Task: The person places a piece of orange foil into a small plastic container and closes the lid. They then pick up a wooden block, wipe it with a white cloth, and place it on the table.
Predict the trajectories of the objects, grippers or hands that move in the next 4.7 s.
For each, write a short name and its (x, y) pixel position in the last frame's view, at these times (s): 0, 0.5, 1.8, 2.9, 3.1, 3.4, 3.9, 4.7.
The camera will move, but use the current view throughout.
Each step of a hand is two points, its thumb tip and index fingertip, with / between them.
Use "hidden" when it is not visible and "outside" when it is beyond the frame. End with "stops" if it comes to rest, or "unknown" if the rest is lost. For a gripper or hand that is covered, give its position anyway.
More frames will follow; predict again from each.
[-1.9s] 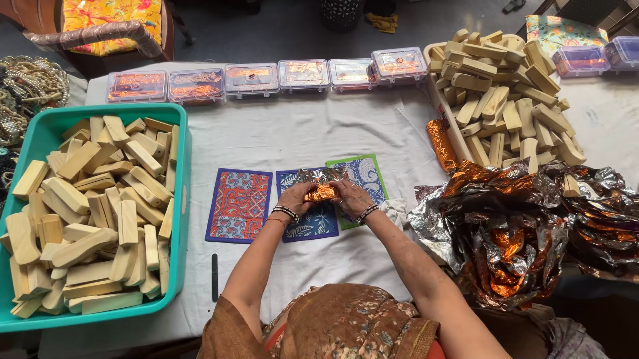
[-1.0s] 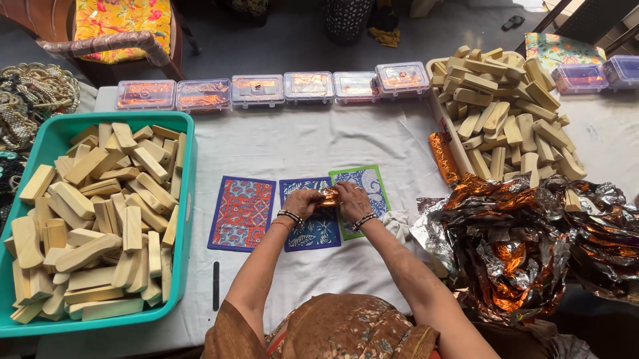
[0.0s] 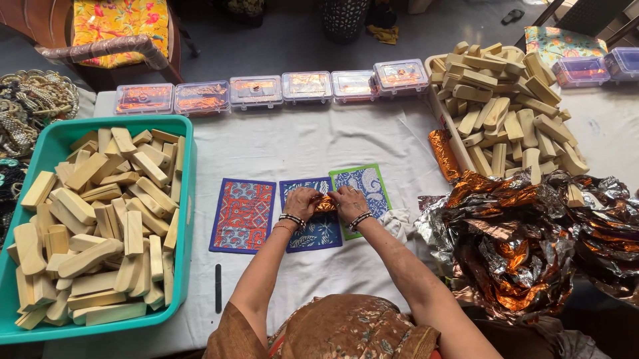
orange foil-wrapped block: (324, 203) (321, 206) (325, 205) (320, 199) (318, 203) (319, 211) (346, 208) (349, 214)
left hand: (319, 201)/(321, 196) (319, 217)/(317, 197) (314, 195)/(331, 183) (319, 190)/(321, 180) (316, 190)/(314, 182) (293, 185)/(285, 183) (318, 251)/(307, 226) (218, 347)/(189, 356)
right hand: (332, 199)/(328, 194) (330, 215)/(326, 193) (341, 204)/(325, 208) (328, 221)/(330, 197) (328, 226)/(327, 203) (339, 231)/(334, 211) (355, 229)/(346, 214) (358, 234)/(353, 216)

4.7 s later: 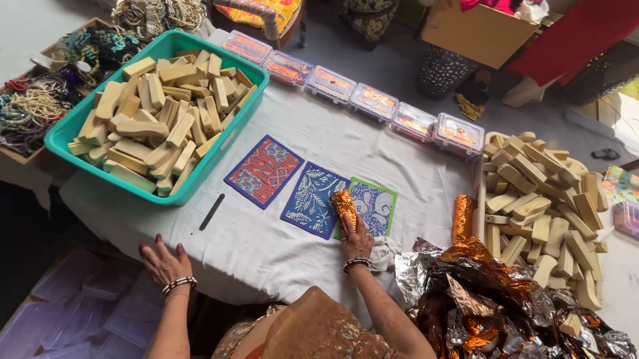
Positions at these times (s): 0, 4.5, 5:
orange foil-wrapped block: (344, 210) (333, 223) (335, 224)
right hand: (342, 231)/(346, 213) (322, 244)/(332, 229) (323, 246)/(333, 230)

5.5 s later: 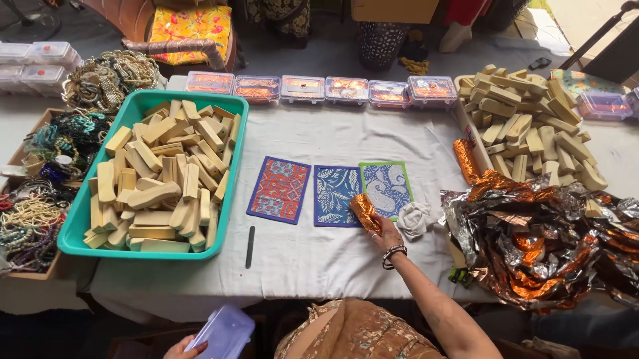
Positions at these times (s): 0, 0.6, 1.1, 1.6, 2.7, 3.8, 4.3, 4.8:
orange foil-wrapped block: (365, 213) (392, 210) (394, 210) (390, 214) (398, 199) (395, 194) (398, 194) (392, 195)
clear plastic lidded container: (222, 335) (332, 195) (338, 201) (335, 196) (337, 201) stops
left hand: (216, 333)/(220, 325) (316, 203)/(315, 198) (329, 215)/(306, 206) (354, 213)/(320, 191) unknown
right hand: (372, 233)/(373, 216) (402, 232)/(399, 214) (405, 233)/(399, 213) (400, 234)/(396, 215) (401, 214)/(403, 197) (397, 212)/(399, 194) stops

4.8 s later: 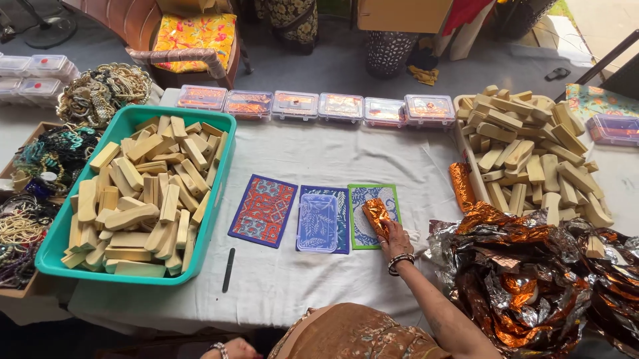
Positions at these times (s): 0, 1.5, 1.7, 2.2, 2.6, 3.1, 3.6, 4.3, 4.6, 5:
orange foil-wrapped block: (377, 217) (379, 219) (370, 221) (372, 221) (374, 221) (388, 220) (335, 229) stops
clear plastic lidded container: (318, 221) (313, 205) (328, 206) (340, 217) (342, 218) (341, 212) (326, 208) stops
right hand: (379, 238)/(383, 219) (378, 229)/(386, 216) (370, 232)/(377, 218) (373, 228)/(378, 217) (374, 230)/(380, 220) (388, 232)/(395, 219) (351, 246)/(346, 233) stops

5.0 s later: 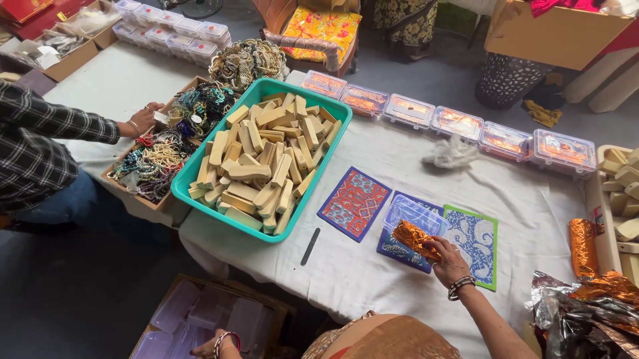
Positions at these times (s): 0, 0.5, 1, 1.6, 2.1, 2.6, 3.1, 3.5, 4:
orange foil-wrapped block: (416, 240) (413, 239) (414, 235) (413, 235) (413, 238) (413, 236) (411, 238) (431, 234) (455, 241)
clear plastic lidded container: (245, 324) (215, 332) (228, 313) hidden hidden (49, 81) (49, 81) (49, 81) hidden
left hand: (234, 330)/(211, 343) (212, 342)/(201, 340) (212, 301)/(219, 311) (254, 289)/(241, 298) (295, 305)/(291, 312) (274, 310)/(264, 316) (350, 301)/(352, 293) (391, 249)/(402, 208) (396, 241)/(409, 200)
right hand: (429, 259)/(425, 241) (425, 258)/(422, 241) (424, 255)/(422, 238) (424, 254)/(421, 237) (424, 255)/(420, 238) (423, 255)/(421, 238) (420, 256)/(418, 239) (434, 250)/(437, 232) (456, 252)/(463, 238)

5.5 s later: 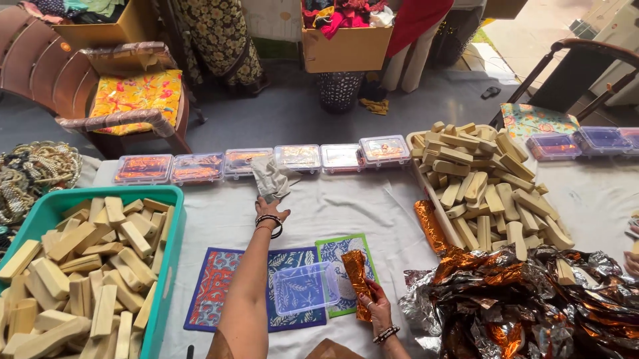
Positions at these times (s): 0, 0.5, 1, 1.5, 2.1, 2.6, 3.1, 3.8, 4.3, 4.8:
orange foil-wrapped block: (357, 282) (355, 278) (362, 284) (355, 282) (350, 285) (352, 297) (356, 293) (323, 304) (311, 314) (314, 322)
clear plastic lidded container: (306, 288) (306, 288) (306, 288) (300, 290) (314, 295) (313, 304) (319, 305) (308, 289) (309, 290) (307, 301)
crumpled white cloth: (271, 178) (277, 176) (419, 271) (414, 265) stops
left hand: (292, 211)/(281, 199) (307, 203)/(291, 192) (401, 289)/(394, 280) (276, 295)/(267, 278) (294, 323)/(282, 313) (294, 339)/(288, 286) (308, 343)/(297, 294) (288, 278)/(291, 274) (289, 287)/(274, 269) (307, 326)/(294, 310)
right hand: (361, 295)/(365, 277) (358, 293)/(363, 275) (365, 296)/(369, 281) (358, 295)/(361, 278) (356, 296)/(358, 279) (358, 307)/(359, 292) (362, 304)/(364, 289) (341, 313)/(333, 296) (330, 323)/(318, 306) (331, 318)/(317, 309)

